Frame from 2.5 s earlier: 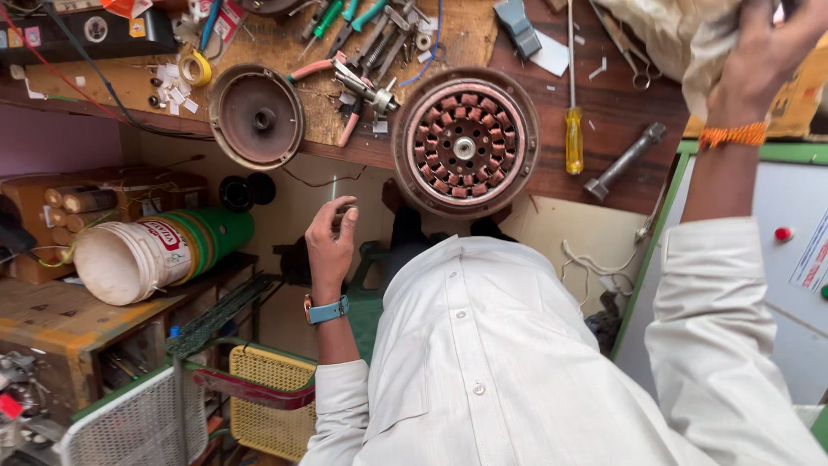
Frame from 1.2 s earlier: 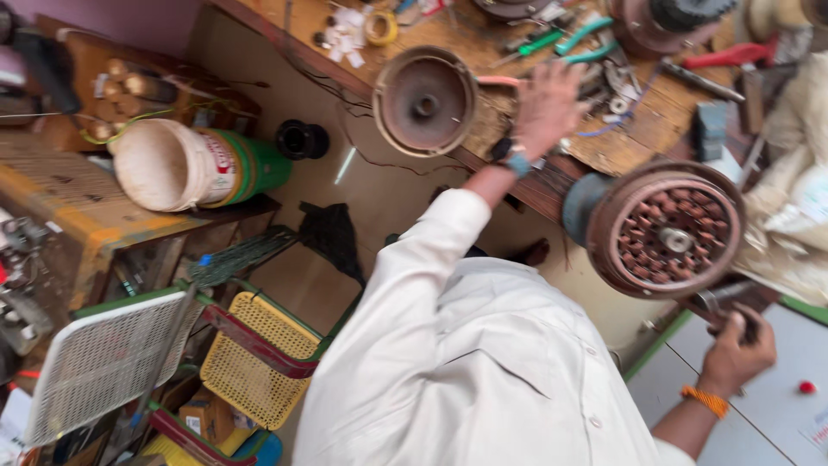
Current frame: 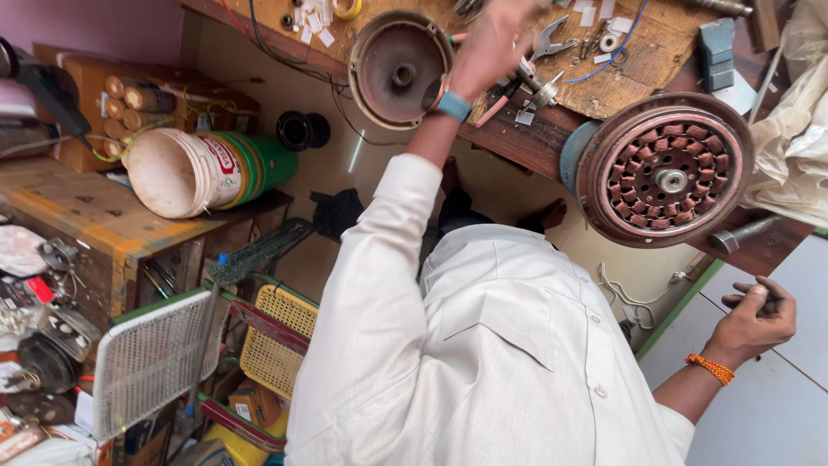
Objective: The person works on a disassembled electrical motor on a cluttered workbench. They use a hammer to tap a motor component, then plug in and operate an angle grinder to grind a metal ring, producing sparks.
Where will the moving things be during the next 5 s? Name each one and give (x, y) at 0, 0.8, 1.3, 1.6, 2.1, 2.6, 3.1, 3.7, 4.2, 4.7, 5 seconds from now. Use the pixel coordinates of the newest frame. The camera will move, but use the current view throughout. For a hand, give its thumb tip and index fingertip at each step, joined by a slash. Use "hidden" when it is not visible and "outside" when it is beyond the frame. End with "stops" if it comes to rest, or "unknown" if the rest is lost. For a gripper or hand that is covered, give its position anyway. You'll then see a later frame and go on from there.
metal bearing puller tool: (533, 83) (469, 123) (425, 240) (436, 224) (423, 194) (392, 171) (299, 302) (111, 306) (29, 300) hidden hidden
left hand: (545, 29)/(542, 5) (440, 113)/(459, 113) (413, 211)/(417, 196) (446, 191)/(444, 166) (455, 180)/(467, 154) (442, 155)/(459, 137) (317, 247)/(325, 247) (151, 277)/(154, 275) (79, 289)/(89, 294) (229, 141)/(231, 132) (344, 89)/(350, 78)
right hand: (759, 287)/(755, 276) (701, 251)/(695, 244) (572, 225)/(567, 217) (524, 208)/(505, 201) (501, 212)/(492, 212) (465, 172)/(469, 182) (440, 194)/(460, 195) (394, 182)/(407, 184) (363, 160)/(381, 161) (457, 251)/(463, 253) (500, 305)/(497, 305)

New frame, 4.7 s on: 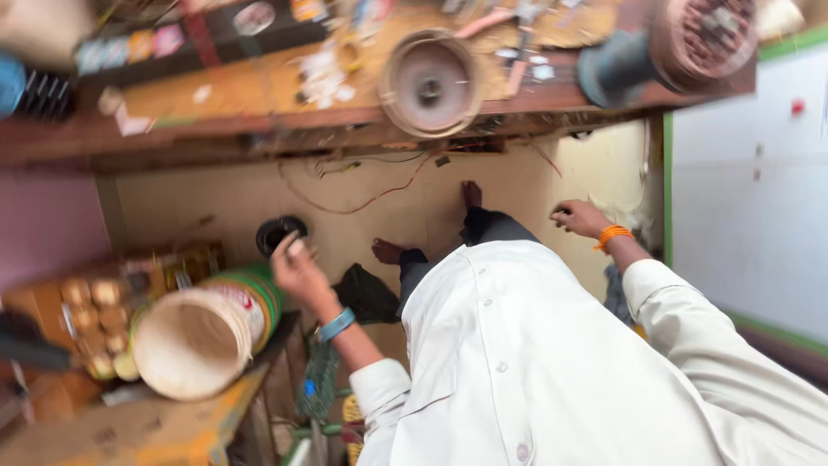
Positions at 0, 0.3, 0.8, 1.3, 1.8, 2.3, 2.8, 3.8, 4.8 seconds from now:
round brown motor cover: (431, 85) (431, 85) (431, 85) (402, 93) (536, 3) outside outside stops
pinkish metal rotor ring: (713, 26) (713, 26) (713, 26) (713, 26) (713, 26) (713, 26) (713, 26) outside (643, 168)
left hand: (291, 238)/(286, 229) (442, 85)/(442, 74) (636, 74)/(649, 52) (388, 95)/(373, 106) (518, 26)/(504, 27) outside (607, 112)/(655, 16) (746, 29)/outside (428, 76)/(419, 77)
right hand: (543, 211)/(543, 214) (591, 244)/(584, 248) (695, 134)/(686, 131) (630, 157)/(620, 158) (632, 171)/(620, 174) (656, 205)/(645, 203) (685, 95)/(711, 32) (778, 33)/outside (648, 180)/(645, 185)

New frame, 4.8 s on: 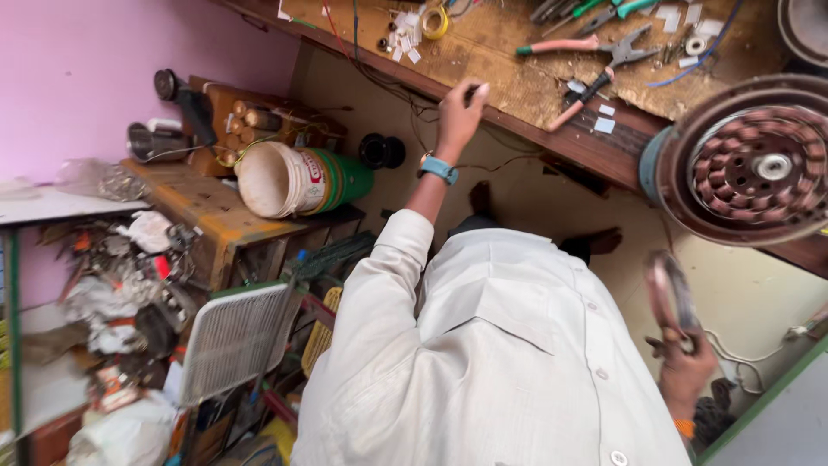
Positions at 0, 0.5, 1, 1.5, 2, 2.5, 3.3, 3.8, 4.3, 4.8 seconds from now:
pinkish metal rotor ring: (673, 300) (491, 61) (467, 48) stops
yellow-green power cord: hidden hidden hidden hidden (253, 136) (253, 136) (253, 136) (257, 130) (260, 123) (234, 125)
left hand: (488, 78)/(487, 75) (402, 98)/(406, 96) (364, 139)/(372, 142) (381, 163)/(382, 162) (247, 152)/(251, 156) (257, 120)/(259, 119) (245, 113)/(251, 117) (252, 126)/(252, 123) (239, 125)/(238, 118) (224, 121)/(223, 118)
right hand: (665, 316)/(671, 322) (459, 86)/(491, 80) (501, 83)/(508, 60) (552, 119)/(545, 117) (442, 187)/(445, 188) (442, 240)/(453, 238) outside outside outside (288, 98)/(291, 95)

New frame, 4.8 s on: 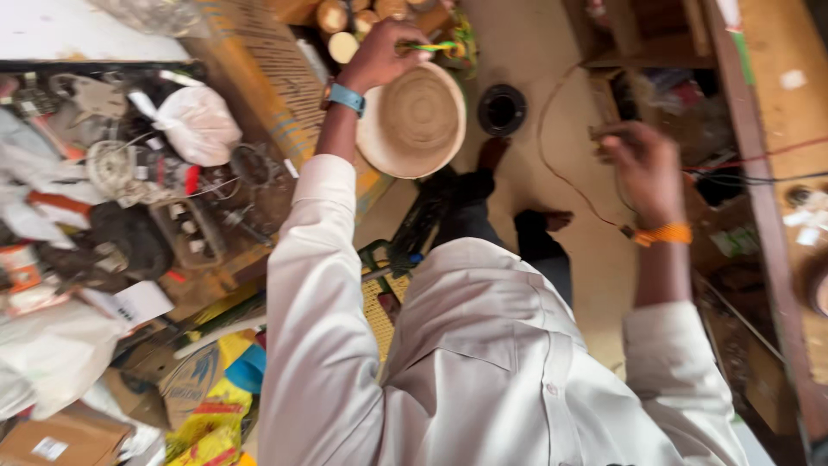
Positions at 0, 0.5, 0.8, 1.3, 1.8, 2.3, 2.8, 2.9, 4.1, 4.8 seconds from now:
angle grinder: outside outside outside outside outside outside outside outside outside (393, 60)
yellow-green power cord: (440, 47) (449, 72) (468, 102) (511, 199) (578, 255) (564, 238) (570, 302) (564, 302) (575, 197) (639, 139)
left hand: (451, 53)/(446, 39) (434, 49)/(436, 39) outside (537, 125)/(546, 110) (551, 198)/(546, 192) (500, 203)/(529, 167) (627, 272)/(636, 261) (620, 234)/(628, 221) outside (439, 134)/(431, 83)
right hand: (597, 130)/(597, 121) (453, 106)/(454, 75) (555, 167)/(557, 149) (593, 281)/(594, 272) (626, 352)/(628, 351) (638, 352)/(635, 345) (637, 327)/(665, 312) (632, 324)/(657, 306) (641, 377)/(647, 378) outside

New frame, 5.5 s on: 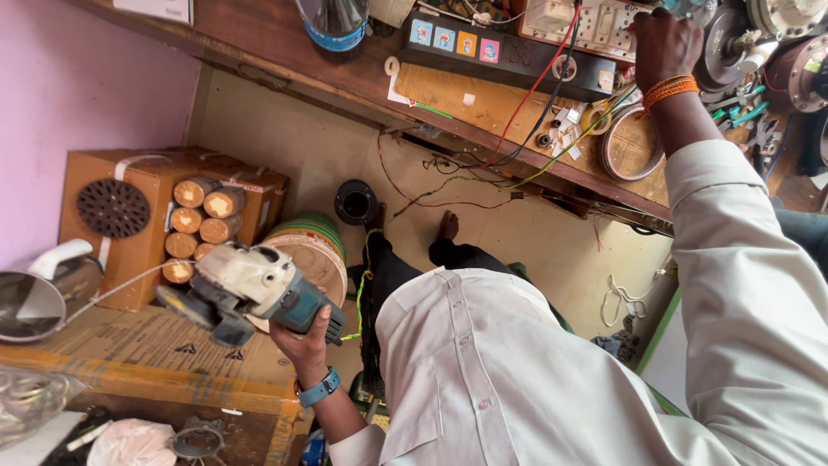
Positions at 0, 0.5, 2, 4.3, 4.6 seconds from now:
angle grinder: (259, 293) (272, 281) (656, 223) hidden (827, 270)
yellow-green power cord: (446, 184) (451, 174) (565, 128) stops
left hand: (327, 306)/(294, 282) (346, 303)/(315, 272) (589, 281)/(582, 241) outside (779, 273)/(802, 225)
right hand: (644, 16)/(632, 26) (644, 22)/(634, 18) (638, 292)/(616, 214) (827, 306)/(811, 270) (789, 289)/(781, 245)

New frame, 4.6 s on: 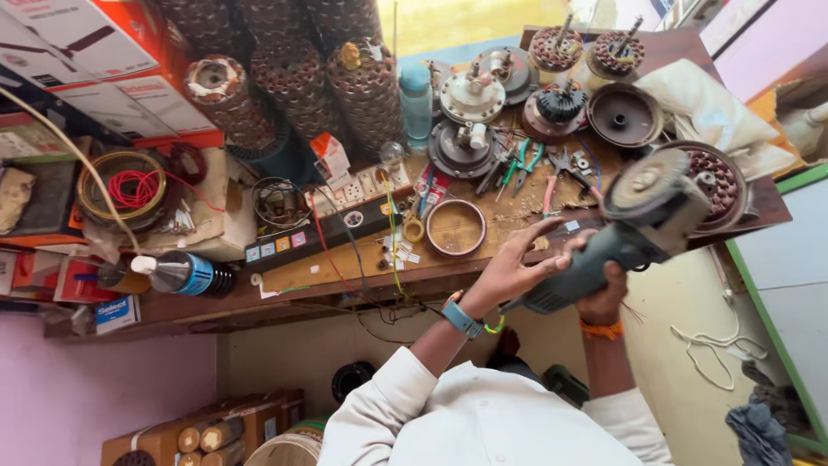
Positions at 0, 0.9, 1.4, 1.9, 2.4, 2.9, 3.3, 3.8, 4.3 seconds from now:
pinkish metal rotor ring: (455, 227) (450, 230) (477, 229) (491, 220) (485, 234) hidden hidden hidden hidden
angle grinder: (618, 236) (622, 258) (708, 322) (571, 290) (530, 274) (522, 269) (532, 289) (522, 282) (519, 278)
left hand: (565, 264)/(558, 219) (456, 229)/(438, 218) (471, 234)/(457, 197) (507, 223)/(504, 190) (511, 236)/(509, 215) (506, 230)/(505, 215) (512, 236)/(513, 221) stops
right hand: (612, 268)/(590, 236) (605, 258)/(622, 241) (692, 323)/(724, 298) (573, 314)/(588, 283) (527, 290)/(529, 248) (519, 288)/(525, 252) (522, 303)/(529, 267) (522, 306)/(533, 269) (519, 308)/(530, 279)

